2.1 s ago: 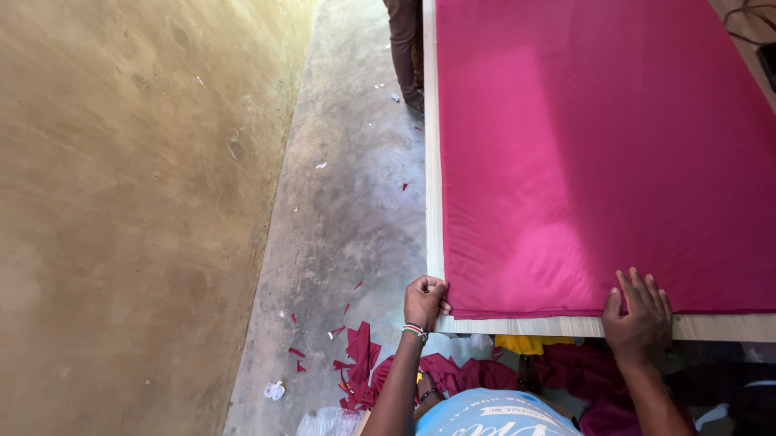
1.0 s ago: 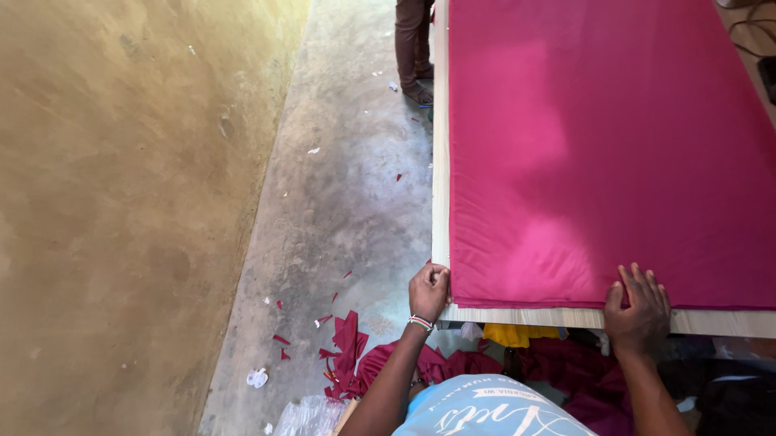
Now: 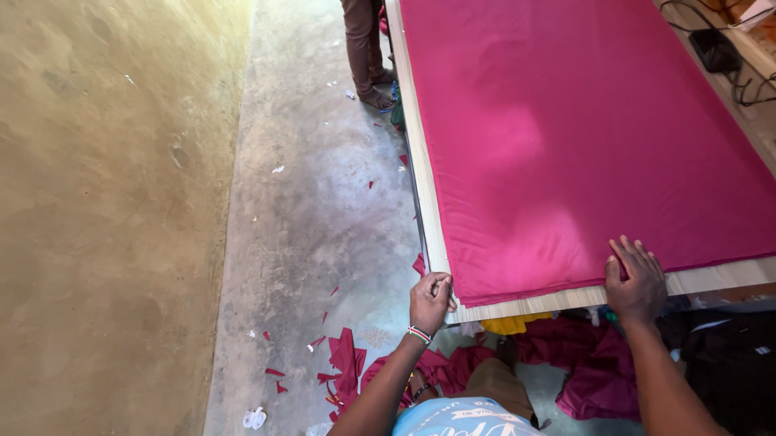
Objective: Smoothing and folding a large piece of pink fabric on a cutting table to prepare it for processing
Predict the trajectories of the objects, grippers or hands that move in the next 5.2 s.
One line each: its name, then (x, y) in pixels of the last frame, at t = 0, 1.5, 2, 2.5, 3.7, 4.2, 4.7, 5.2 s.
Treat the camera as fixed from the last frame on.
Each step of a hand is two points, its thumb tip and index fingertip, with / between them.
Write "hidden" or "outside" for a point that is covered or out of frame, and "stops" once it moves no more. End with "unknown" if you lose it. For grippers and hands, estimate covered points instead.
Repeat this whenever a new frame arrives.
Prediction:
large pink fabric sheet: hidden hidden hidden hidden (248, 8) (351, 173) (335, 224) (310, 255)
left hand: (447, 278)/(454, 284) (440, 268)/(445, 273) (386, 298)/(388, 298) (359, 310)/(364, 311) (324, 282)/(335, 292) (216, 243)/(248, 200) (196, 356)/(218, 326) (198, 364)/(211, 349)
right hand: (614, 259)/(614, 240) (618, 255)/(615, 239) (521, 289)/(516, 276) (431, 320)/(422, 305) (413, 356)/(405, 346) (317, 194)/(291, 190) (411, 347)/(408, 347) (437, 333)/(434, 324)

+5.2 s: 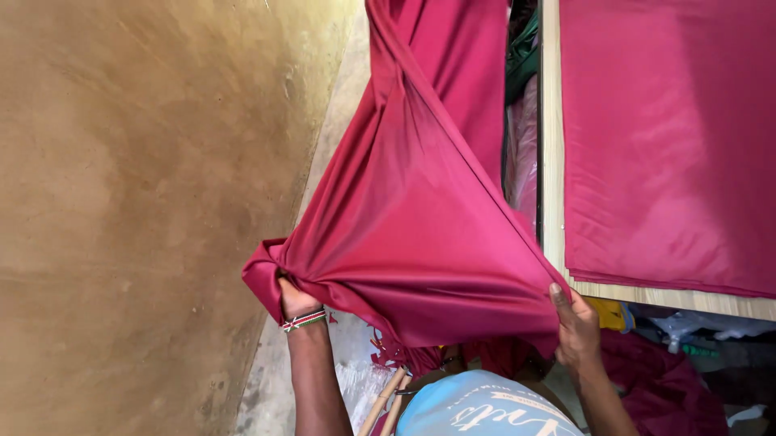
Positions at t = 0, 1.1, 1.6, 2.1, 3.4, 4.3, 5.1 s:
large pink fabric sheet: (418, 194) (491, 117) (508, 138) (489, 120) (486, 119) (485, 143) (438, 163)
left hand: (313, 258)/(324, 249) (493, 223)/(491, 221) (411, 201)/(409, 190) (482, 211)/(468, 218) (507, 221)/(512, 222) (503, 244)/(508, 246) (479, 198)/(478, 222)
right hand: (554, 287)/(547, 280) (506, 281)/(526, 289) (641, 216)/(649, 214) (529, 228)/(538, 225) (519, 232)/(517, 228) (510, 259)/(520, 274) (492, 245)/(491, 247)

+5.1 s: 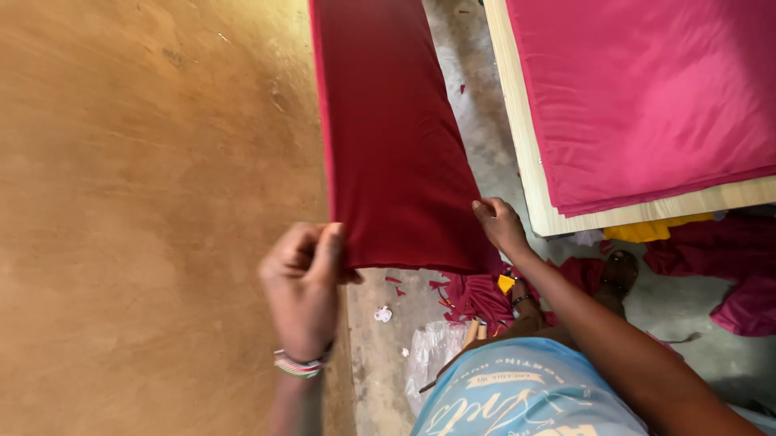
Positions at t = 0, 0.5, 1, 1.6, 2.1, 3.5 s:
large pink fabric sheet: (394, 139) (265, 149) (232, 143) (548, 34) outside outside
left hand: (335, 224)/(343, 247) outside (43, 304)/(44, 303) (361, 214)/(362, 215) (487, 187)/(488, 191) (526, 182)/(523, 186)
right hand: (473, 203)/(481, 201) (457, 256)/(447, 260) (474, 237)/(489, 224) outside outside outside

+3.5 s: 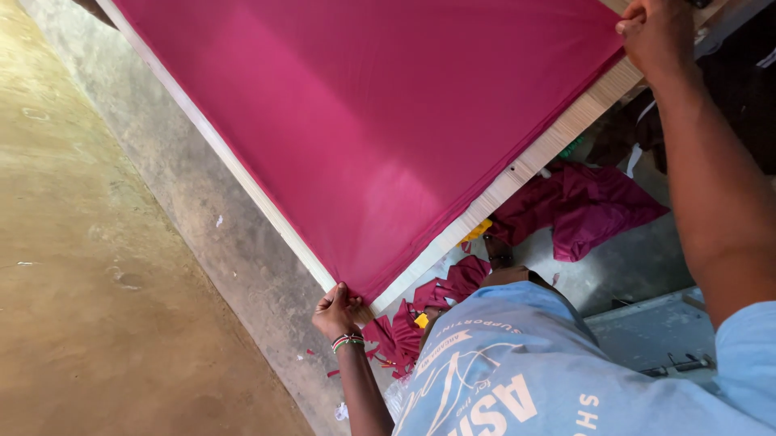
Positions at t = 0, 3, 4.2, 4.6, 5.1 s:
large pink fabric sheet: (370, 109) (414, 106) (359, 69) (348, 76) (344, 95)
left hand: (341, 282)/(341, 286) (458, 209)/(434, 175) (353, 262)/(331, 249) (350, 271)/(333, 257) (346, 276)/(332, 262)

